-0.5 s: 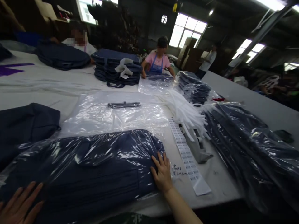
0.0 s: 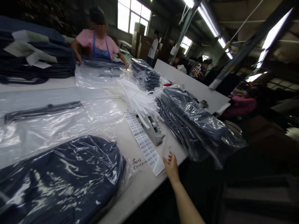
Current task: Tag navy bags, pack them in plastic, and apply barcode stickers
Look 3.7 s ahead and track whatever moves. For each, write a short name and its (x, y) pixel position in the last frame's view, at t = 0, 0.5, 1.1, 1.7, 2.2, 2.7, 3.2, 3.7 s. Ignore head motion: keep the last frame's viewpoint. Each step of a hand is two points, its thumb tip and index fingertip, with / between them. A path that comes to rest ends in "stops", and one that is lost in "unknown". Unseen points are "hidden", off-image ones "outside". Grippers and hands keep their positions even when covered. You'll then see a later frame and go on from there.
strip of barcode stickers: (145, 143) (141, 141) (139, 139) (138, 137) (145, 140) stops
small barcode sticker: hidden hidden hidden hidden (159, 157) (21, 187) outside outside
right hand: (165, 158)/(169, 153) (153, 157)/(152, 150) (145, 160)/(146, 153) (147, 158)/(144, 156) (156, 161)/(155, 160) (13, 192)/(32, 166) outside (8, 215)/(3, 204)

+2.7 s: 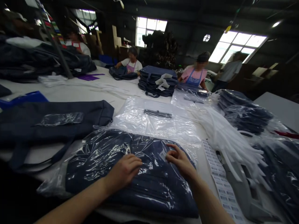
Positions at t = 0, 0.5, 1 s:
small barcode sticker: (164, 155) (139, 160) (138, 160)
left hand: (139, 169)/(143, 166) (128, 169)/(135, 160) (128, 168)/(135, 160)
right hand: (166, 156)/(166, 146) (142, 159)/(141, 152) (141, 160)/(141, 153)

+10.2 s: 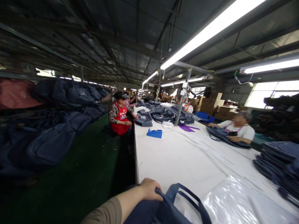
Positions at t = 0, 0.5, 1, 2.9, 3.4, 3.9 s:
navy bag with handles and clear pocket: (161, 210) outside outside hidden hidden hidden
left hand: (163, 202)/(162, 193) outside unknown

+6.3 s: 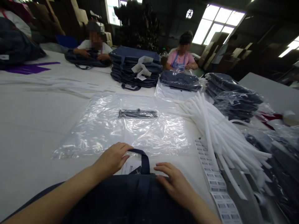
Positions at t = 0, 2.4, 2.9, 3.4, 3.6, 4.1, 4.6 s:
navy bag with handles and clear pocket: (121, 202) hidden outside outside hidden hidden hidden
black and white hang tags: (133, 169) hidden hidden outside outside (160, 214) (166, 217)

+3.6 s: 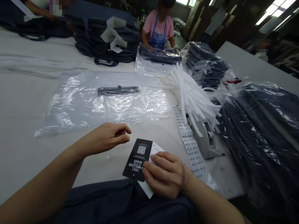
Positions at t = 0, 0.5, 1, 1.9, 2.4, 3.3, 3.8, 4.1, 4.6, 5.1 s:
navy bag with handles and clear pocket: (121, 204) (121, 204) (121, 204) (121, 204) (139, 199) outside (107, 212) (109, 172) (89, 188) (80, 217)
black and white hang tags: (143, 162) (136, 144) (141, 145) (142, 148) (141, 163) (144, 166) (145, 168) hidden hidden hidden
left hand: (132, 143)/(132, 143) (132, 143)/(127, 141) (136, 145)/(134, 143) (137, 141)/(136, 137) outside/(134, 168) (113, 162)/(115, 165) (104, 188)/(107, 192) unknown
right hand: (147, 175)/(144, 174) (150, 158)/(147, 158) (147, 156)/(149, 147) (150, 153)/(144, 152) (145, 163)/(139, 165) (151, 196)/(137, 212) (150, 176)/(144, 175) (148, 148)/(150, 154) (145, 143)/(143, 134) (138, 145)/(135, 133)

